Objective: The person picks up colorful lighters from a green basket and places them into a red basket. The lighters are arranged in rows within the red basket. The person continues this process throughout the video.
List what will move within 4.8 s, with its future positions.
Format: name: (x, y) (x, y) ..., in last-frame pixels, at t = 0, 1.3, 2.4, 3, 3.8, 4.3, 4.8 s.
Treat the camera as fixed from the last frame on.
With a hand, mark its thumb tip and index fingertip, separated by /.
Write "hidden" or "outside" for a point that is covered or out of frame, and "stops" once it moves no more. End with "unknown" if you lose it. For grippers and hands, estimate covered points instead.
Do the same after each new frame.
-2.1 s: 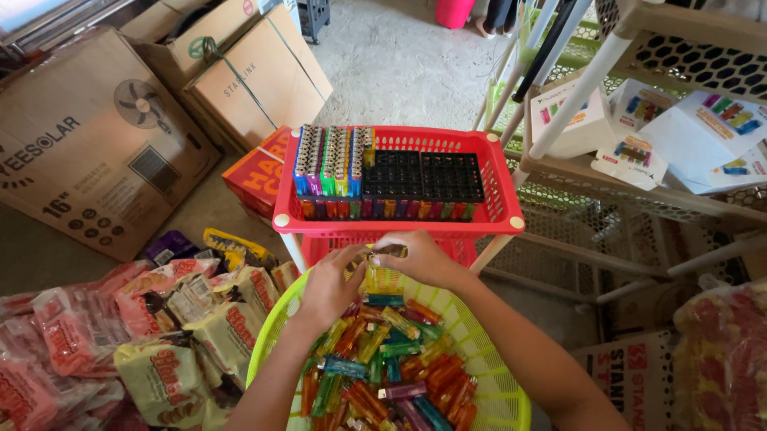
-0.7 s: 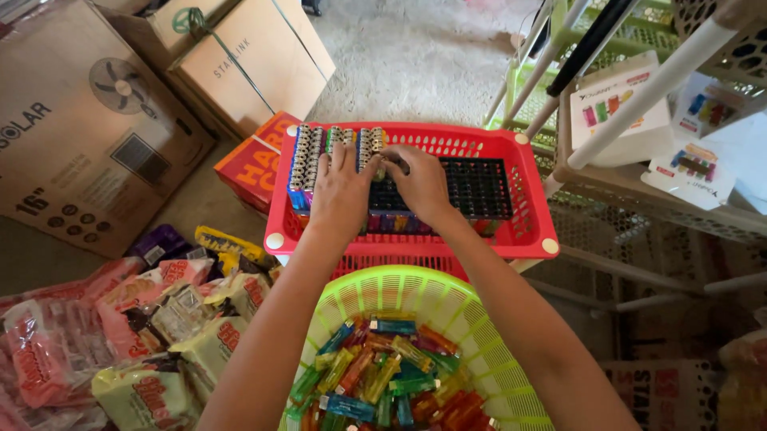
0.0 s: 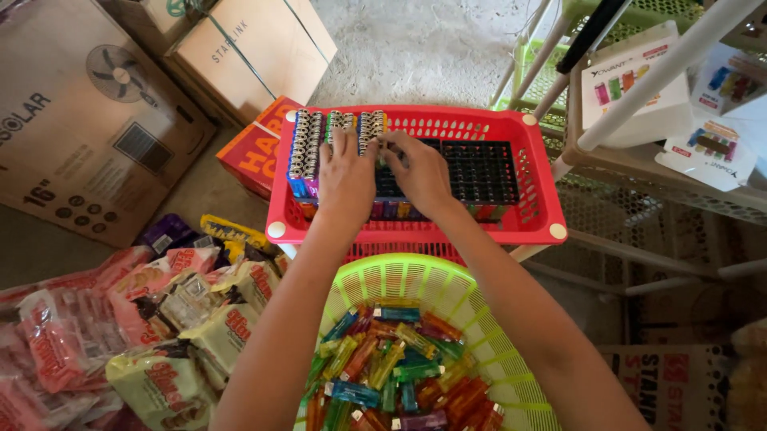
yellow lighter: hidden hidden hidden hidden (389, 316) (380, 315) (372, 311)
left hand: (367, 164)/(372, 142) (363, 302)/(375, 292) (371, 323)/(371, 324) (363, 327)/(366, 323) (373, 329)/(374, 308) (381, 312)/(369, 300) (366, 311)/(363, 298)
right hand: (385, 155)/(383, 135) (398, 178)/(388, 151) (400, 330)/(401, 329) (384, 333)/(386, 330) (412, 312)/(390, 302) (389, 308)/(386, 311) (380, 306)/(372, 296)

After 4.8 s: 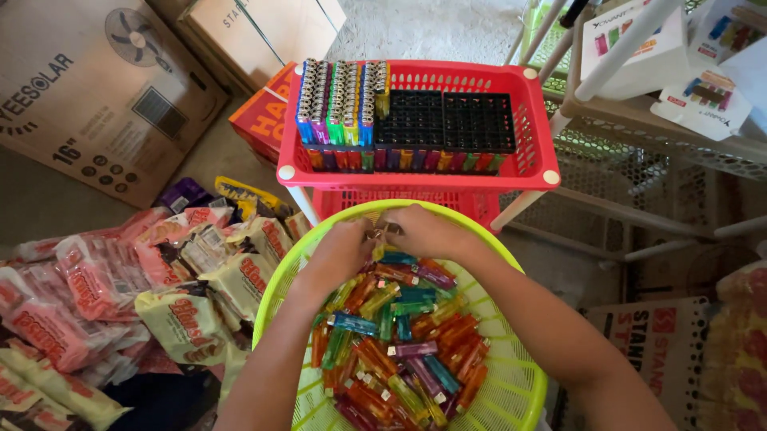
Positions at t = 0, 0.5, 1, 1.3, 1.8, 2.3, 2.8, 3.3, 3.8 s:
yellow lighter: (380, 243) (378, 246) (380, 246) (381, 243) (380, 231) (408, 121) (401, 99) (397, 103) (396, 105)
left hand: (374, 242)/(372, 231) (365, 243)/(366, 236) (362, 239)/(367, 234) (362, 240)/(369, 234) (368, 223)/(372, 218) (381, 133)/(394, 104) (375, 109)/(399, 80) (373, 110)/(395, 85) (375, 113)/(393, 91)
right hand: (387, 238)/(380, 231) (384, 240)/(381, 231) (387, 238)/(383, 230) (384, 238)/(383, 229) (386, 223)/(385, 215) (414, 116)/(417, 102) (403, 92)/(407, 85) (403, 97)/(404, 88) (401, 100)/(401, 89)

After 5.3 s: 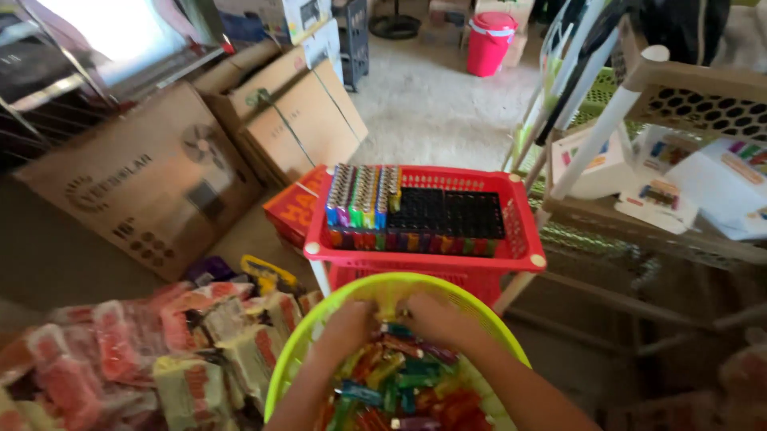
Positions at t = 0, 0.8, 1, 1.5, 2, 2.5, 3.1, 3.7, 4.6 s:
yellow lighter: hidden hidden hidden hidden (388, 305) (384, 304) (392, 244) (395, 205) (390, 202)
left hand: (374, 320)/(372, 317) (380, 330)/(370, 336) (373, 336)/(371, 337) (386, 320)/(390, 315) (388, 309)/(390, 291) (384, 303)/(383, 287) (381, 255)/(385, 228) (371, 222)/(389, 188) (370, 217)/(381, 185)
right hand: (402, 323)/(402, 320) (391, 371)/(385, 366) (388, 372)/(387, 364) (391, 340)/(394, 328) (393, 312)/(394, 302) (388, 302)/(394, 291) (399, 247)/(398, 236) (398, 201)/(401, 191) (395, 200)/(392, 183)

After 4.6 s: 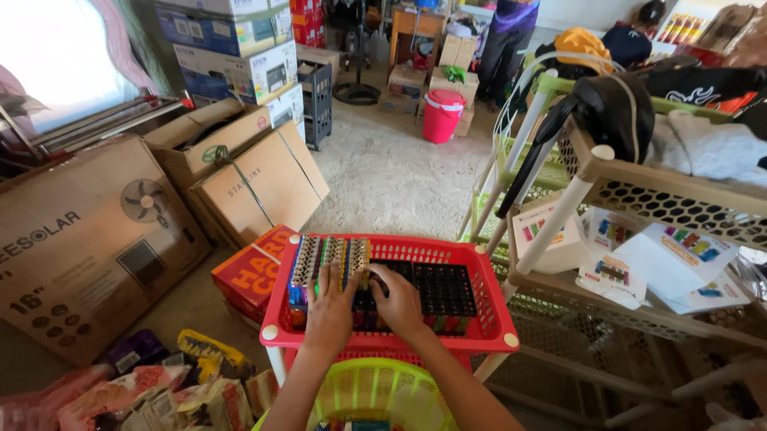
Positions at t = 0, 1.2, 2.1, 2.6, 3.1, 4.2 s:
left hand: (344, 302)/(357, 267) (342, 425)/(337, 426) outside/(329, 430) (330, 392)/(337, 369) (365, 404)/(357, 396) (360, 411)/(357, 384)
right hand: (372, 283)/(369, 265) (366, 419)/(366, 411) (361, 430)/(354, 425) (359, 404)/(366, 388) (357, 385)/(358, 385) (360, 378)/(359, 373)

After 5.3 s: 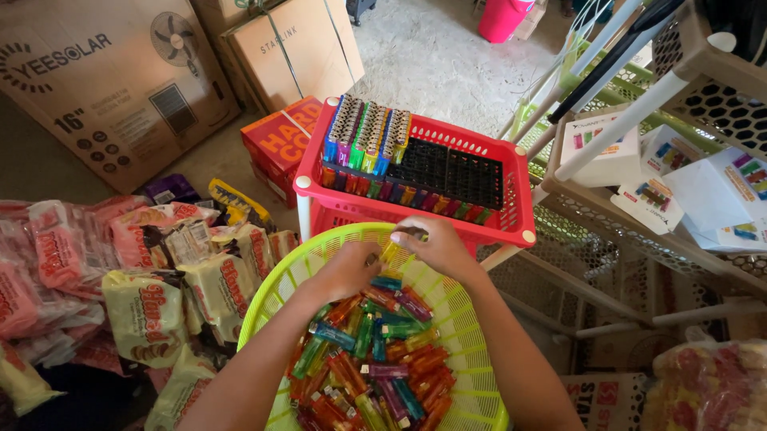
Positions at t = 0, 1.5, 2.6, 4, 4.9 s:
yellow lighter: (392, 250) (376, 254) (383, 240) (399, 155) (396, 154)
left hand: (385, 266)/(377, 263) (367, 267)/(370, 261) (379, 239)/(395, 240) (383, 166)/(400, 144) (378, 208)/(381, 204)
right hand: (395, 237)/(398, 231) (381, 254)/(384, 242) (394, 229)/(390, 220) (404, 157)/(410, 148) (391, 216)/(394, 211)

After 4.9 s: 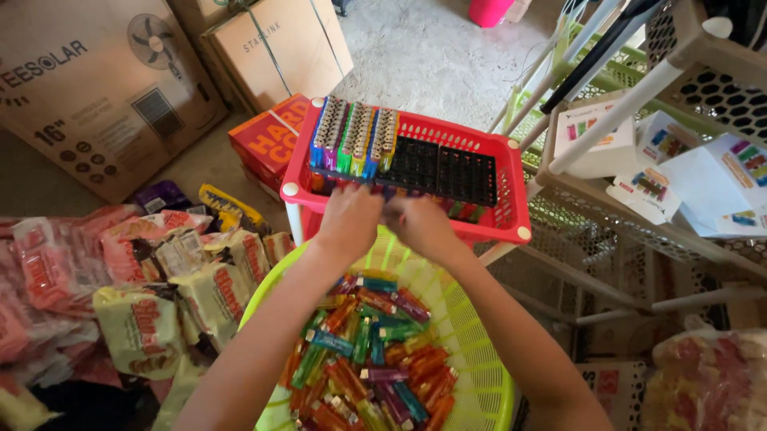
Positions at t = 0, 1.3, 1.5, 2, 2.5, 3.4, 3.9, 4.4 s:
left hand: (369, 212)/(372, 208) (344, 294)/(341, 285) (356, 270)/(358, 259) (369, 266)/(375, 256) (375, 265)/(377, 259) (373, 255)/(376, 245) stops
right hand: (383, 221)/(385, 214) (374, 289)/(370, 281) (382, 272)/(376, 255) (386, 267)/(385, 256) (387, 268)/(387, 258) (389, 272)/(393, 262) stops

